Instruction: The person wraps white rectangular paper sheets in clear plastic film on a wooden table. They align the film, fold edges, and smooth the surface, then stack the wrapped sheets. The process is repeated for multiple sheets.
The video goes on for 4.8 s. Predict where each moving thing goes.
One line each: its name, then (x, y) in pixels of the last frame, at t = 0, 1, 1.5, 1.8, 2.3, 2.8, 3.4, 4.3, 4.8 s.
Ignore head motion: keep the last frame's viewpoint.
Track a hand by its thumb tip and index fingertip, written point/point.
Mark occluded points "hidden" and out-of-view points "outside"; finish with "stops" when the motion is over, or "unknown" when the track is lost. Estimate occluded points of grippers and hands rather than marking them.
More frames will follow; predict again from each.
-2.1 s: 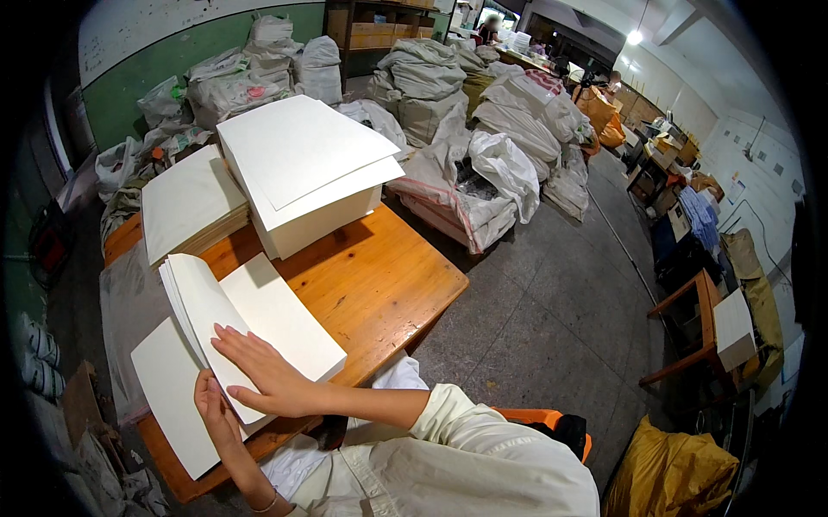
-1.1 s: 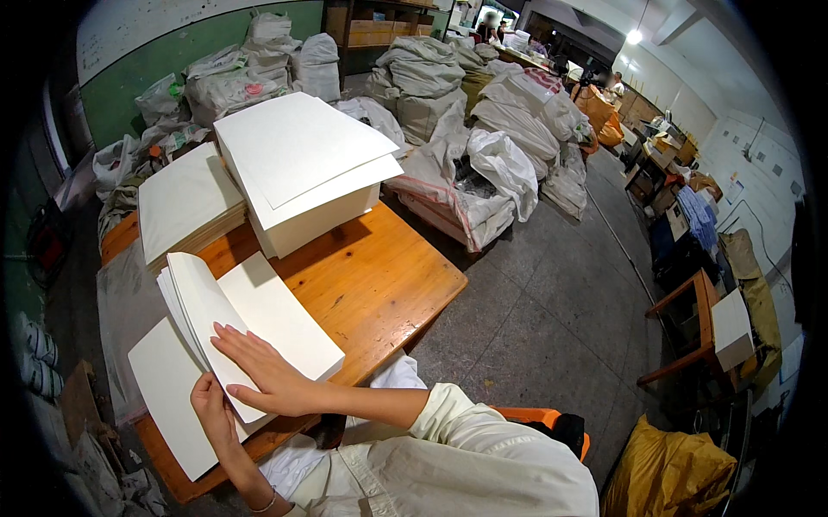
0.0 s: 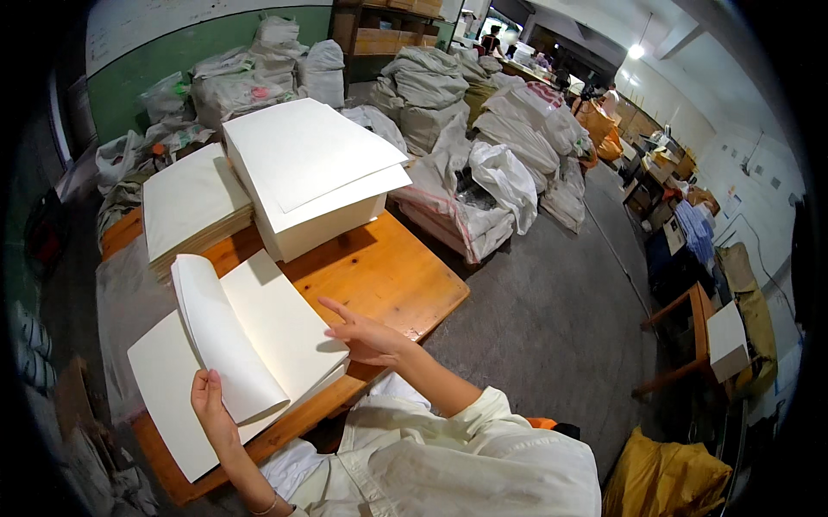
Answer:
bunch of white paper sheets: (204, 349) (219, 356) (216, 354) (218, 355) (215, 357) (207, 369) stops
left hand: (209, 369)/(216, 373) (240, 362)/(249, 362) (288, 310)/(259, 326) (282, 315)/(260, 320) (266, 328)/(268, 320) (259, 345)/(260, 348) (249, 347)/(253, 368) (282, 366)/(258, 333) (295, 376)/(273, 342)
right hand: (325, 331)/(319, 303) (320, 353)/(310, 302) (310, 361)/(306, 282) (306, 364)/(302, 279) (318, 363)/(309, 313) (310, 336)/(297, 323) (305, 319)/(293, 325) (311, 350)/(302, 312) (303, 352)/(304, 313)

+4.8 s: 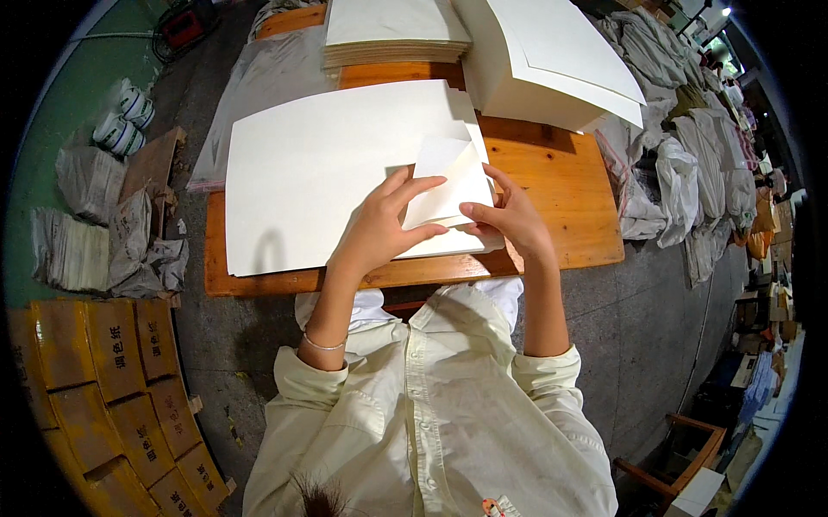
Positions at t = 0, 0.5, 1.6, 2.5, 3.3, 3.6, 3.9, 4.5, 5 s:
bunch of white paper sheets: (349, 171) (349, 172) (358, 167) (366, 165) (359, 166) (362, 167) (360, 167) (353, 169) (348, 170)
left hand: (441, 227)/(441, 181) (426, 206)/(439, 173) (407, 205)/(436, 192) (440, 256)/(444, 186) (401, 191)/(405, 179) (431, 230)/(437, 191) (428, 239)/(434, 194) (429, 228)/(437, 194) (435, 226)/(444, 197)
right hand: (462, 209)/(477, 173) (468, 210)/(479, 169) (476, 252)/(461, 210) (488, 232)/(475, 217) (491, 225)/(459, 202) (489, 218)/(461, 194) (485, 220)/(461, 197) (495, 234)/(474, 211) (495, 219)/(470, 187)

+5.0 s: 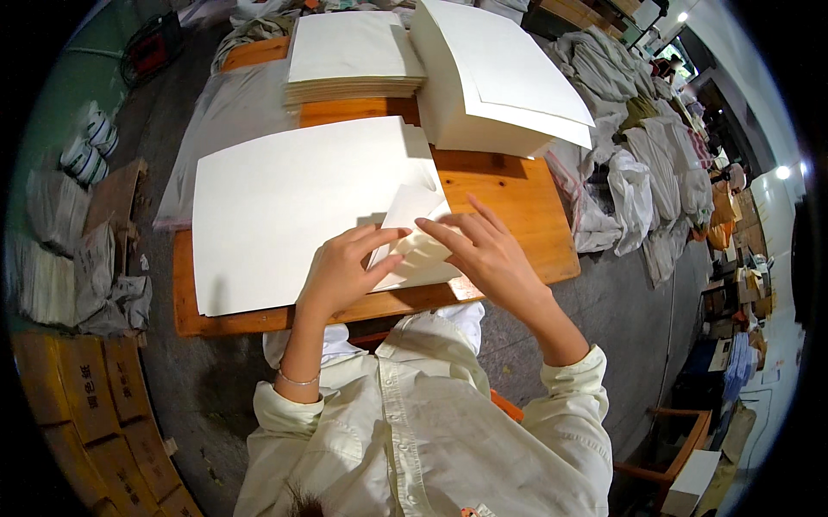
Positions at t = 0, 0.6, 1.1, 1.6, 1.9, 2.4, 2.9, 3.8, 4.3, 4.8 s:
bunch of white paper sheets: (310, 209) (312, 208) (318, 208) (325, 199) (325, 196) (327, 189) (328, 185) (321, 181) stops
left hand: (396, 260)/(402, 231) (406, 283)/(407, 241) (374, 250)/(380, 230) (369, 239)/(379, 215) (377, 267)/(389, 242) (362, 248)/(369, 220) (384, 285)/(388, 250) (345, 246)/(350, 234) (392, 280)/(397, 253) (384, 278)/(397, 253)
right hand: (452, 250)/(427, 221) (458, 265)/(436, 242) (449, 249)/(419, 215) (436, 250)/(424, 242) (434, 249)/(427, 241) (447, 246)/(426, 216) (438, 259)/(425, 243) (448, 274)/(424, 251) (445, 261)/(425, 235) (449, 259)/(423, 230)

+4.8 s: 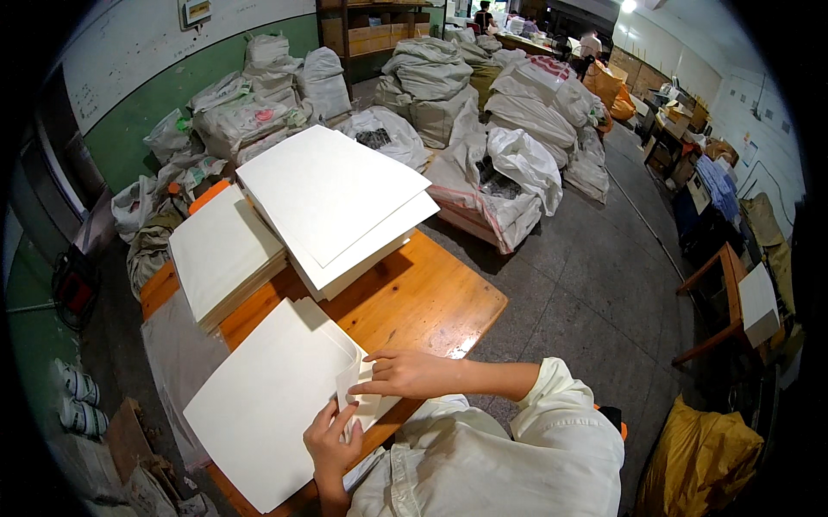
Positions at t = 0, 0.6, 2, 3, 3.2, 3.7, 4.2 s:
right hand: (384, 390)/(351, 387) (378, 389)/(341, 380) (378, 389)/(342, 379) (382, 389)/(358, 381) (383, 389)/(355, 379) (392, 395)/(369, 393) (387, 393)/(369, 388)

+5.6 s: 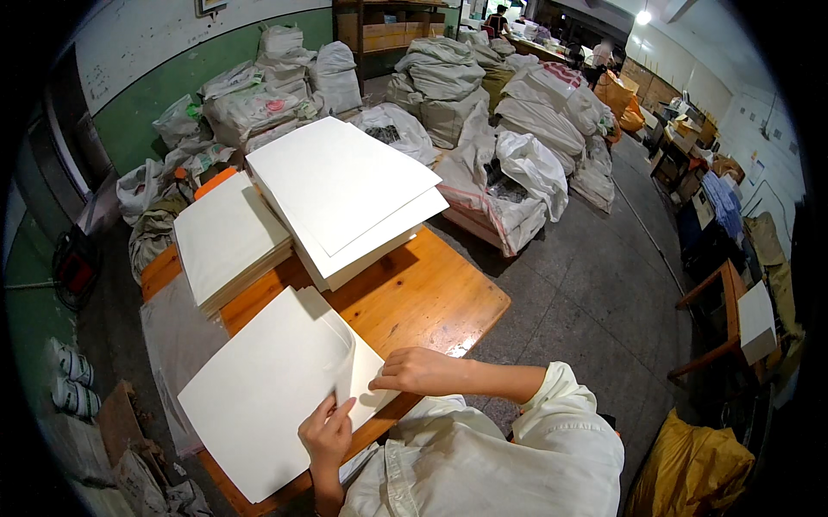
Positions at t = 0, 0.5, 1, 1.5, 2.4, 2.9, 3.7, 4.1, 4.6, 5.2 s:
left hand: (347, 411)/(348, 399) (362, 416)/(356, 400) (340, 410)/(338, 394) (361, 414)/(353, 392) (348, 411)/(348, 397) (350, 411)/(351, 395) (354, 413)/(355, 400) (332, 406)/(334, 393) (364, 417)/(354, 399) (366, 418)/(354, 397)
right hand: (397, 388)/(377, 383) (391, 387)/(372, 381) (386, 384)/(351, 379) (392, 388)/(366, 384) (382, 386)/(360, 378) (394, 389)/(376, 384) (387, 386)/(371, 380) (393, 387)/(369, 382) (390, 387)/(376, 380) (389, 385)/(375, 378)

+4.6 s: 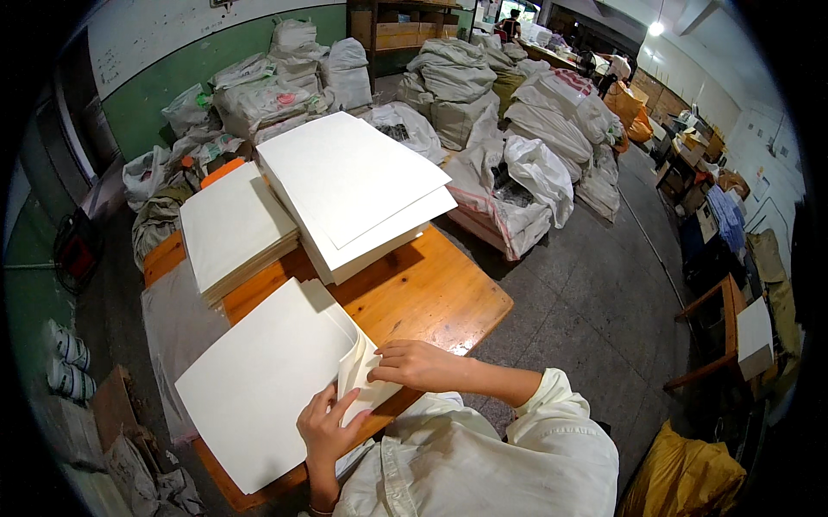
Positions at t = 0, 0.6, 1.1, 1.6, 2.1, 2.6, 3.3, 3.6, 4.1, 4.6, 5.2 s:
bunch of white paper sheets: (264, 375) (265, 373) (273, 381) (270, 383) (270, 382) (271, 382) (288, 390) (291, 394) (279, 371) (287, 343) (276, 347)
left hand: (363, 412)/(354, 393) (364, 413)/(353, 391) (360, 406)/(361, 391) (354, 400)/(349, 395) (365, 404)/(360, 385) (355, 400)/(354, 384) (383, 426)/(384, 413) (240, 449)/(193, 441) (193, 440)/(172, 422) (205, 441)/(183, 421) (214, 414)/(202, 395)
right hand: (391, 383)/(377, 375) (389, 381)/(377, 373) (393, 374)/(380, 368) (398, 374)/(370, 364) (400, 376)/(395, 370) (392, 375)/(374, 350) (351, 329)/(346, 334) (377, 339)/(372, 323) (392, 332)/(387, 305) (376, 335)/(368, 316) (379, 328)/(372, 315)

